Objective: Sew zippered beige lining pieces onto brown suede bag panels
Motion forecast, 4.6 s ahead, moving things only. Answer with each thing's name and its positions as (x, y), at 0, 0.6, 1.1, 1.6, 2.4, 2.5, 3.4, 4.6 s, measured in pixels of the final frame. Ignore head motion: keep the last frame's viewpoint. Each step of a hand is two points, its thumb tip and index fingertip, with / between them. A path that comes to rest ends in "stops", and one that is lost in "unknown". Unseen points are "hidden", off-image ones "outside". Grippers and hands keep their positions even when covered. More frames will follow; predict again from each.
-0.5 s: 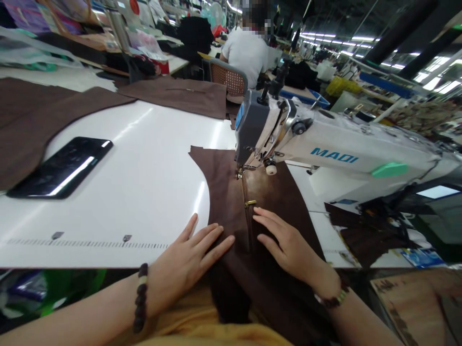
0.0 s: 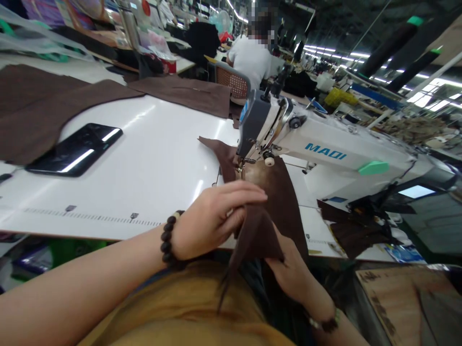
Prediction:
brown suede panel with zipper: (260, 211) (268, 205) (263, 205) (242, 228) (247, 231) (248, 229) (252, 227) (242, 230)
left hand: (249, 204)/(267, 201) (244, 228)/(241, 230) (242, 230)/(233, 235) (204, 186)/(196, 188) (237, 229)/(241, 197) (237, 231)/(244, 199) (241, 238)/(248, 208) (236, 213)/(237, 189)
right hand: (260, 250)/(251, 227) (280, 245)/(267, 228) (275, 244)/(262, 236) (247, 272)/(231, 237) (295, 193)/(288, 190) (292, 194)/(285, 193) (290, 183)/(286, 186) (249, 205)/(241, 192)

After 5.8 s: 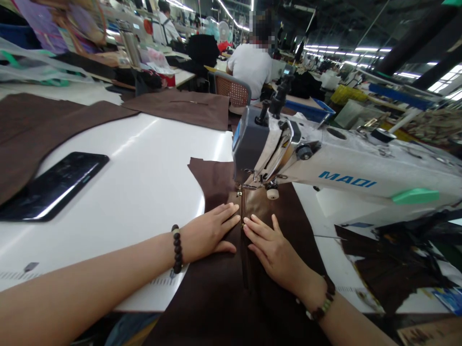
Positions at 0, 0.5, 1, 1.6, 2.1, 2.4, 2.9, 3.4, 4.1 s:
brown suede panel with zipper: (247, 261) (246, 254) (244, 249) (246, 251) (244, 238) (244, 233) (243, 233) (243, 230) (259, 227)
left hand: (236, 252)/(241, 218) (236, 245)/(241, 213) (237, 237)/(240, 210) (238, 255)/(243, 228) (238, 236)/(243, 215) (239, 228)/(243, 208) (239, 226)/(243, 207) (201, 318)/(224, 271) (229, 217)/(236, 209)
right hand: (253, 245)/(241, 229) (253, 237)/(241, 222) (249, 229)/(242, 214) (248, 229)/(242, 212) (246, 214)/(244, 197) (244, 206)/(243, 193) (246, 203)/(244, 192) (232, 331)/(235, 248) (270, 234)/(262, 231)

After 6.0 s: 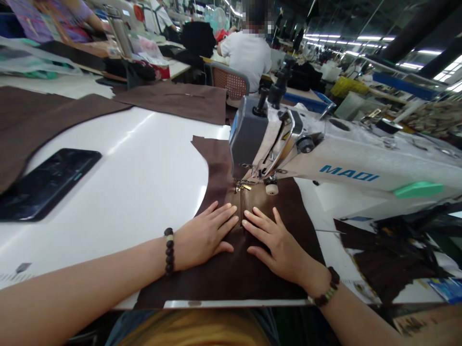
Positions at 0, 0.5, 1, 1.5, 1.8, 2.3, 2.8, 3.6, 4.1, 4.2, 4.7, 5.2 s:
brown suede panel with zipper: (243, 229) (242, 230) (241, 227) (241, 224) (241, 218) (241, 214) (240, 211) (240, 198) stops
left hand: (233, 250)/(238, 220) (233, 252)/(238, 217) (233, 249)/(237, 211) (233, 242)/(237, 211) (232, 233)/(237, 204) (232, 232)/(241, 215) (232, 235)/(239, 216) (234, 216)/(238, 200) (236, 222)/(239, 199) (236, 221)/(239, 199) (237, 217)/(240, 197) (238, 215)/(239, 197)

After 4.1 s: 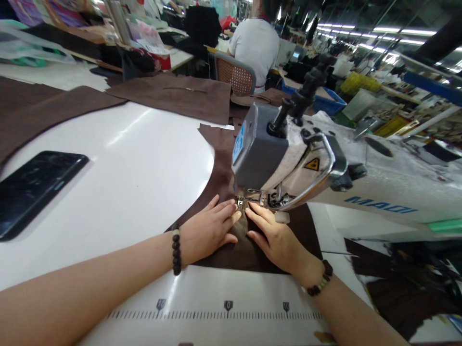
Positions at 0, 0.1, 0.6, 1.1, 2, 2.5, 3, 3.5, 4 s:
brown suede panel with zipper: (243, 211) (243, 212) (242, 209) (242, 209) (243, 210) (259, 236) (254, 246) stops
left hand: (237, 240)/(241, 213) (237, 239)/(241, 213) (239, 235)/(242, 211) (239, 233)/(242, 210) (237, 231)/(242, 211) (226, 218)/(228, 211) (242, 234)/(236, 211) (243, 241)/(236, 208) (243, 240)/(237, 206)
right hand: (250, 231)/(244, 211) (250, 231)/(244, 212) (250, 226)/(245, 209) (249, 224)/(245, 208) (252, 223)/(253, 205) (243, 288)/(246, 255) (253, 234)/(255, 211) (247, 229)/(246, 207) (245, 227)/(246, 206)

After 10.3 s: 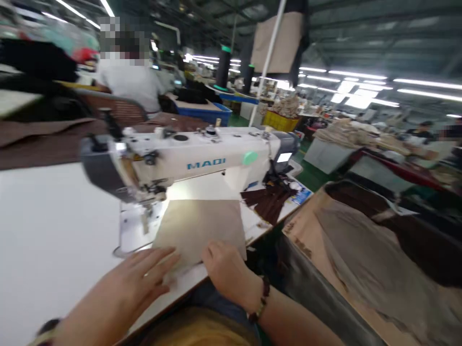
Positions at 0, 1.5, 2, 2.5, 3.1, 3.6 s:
beige lining piece: (201, 234) hidden hidden (193, 253) (185, 248) (172, 245)

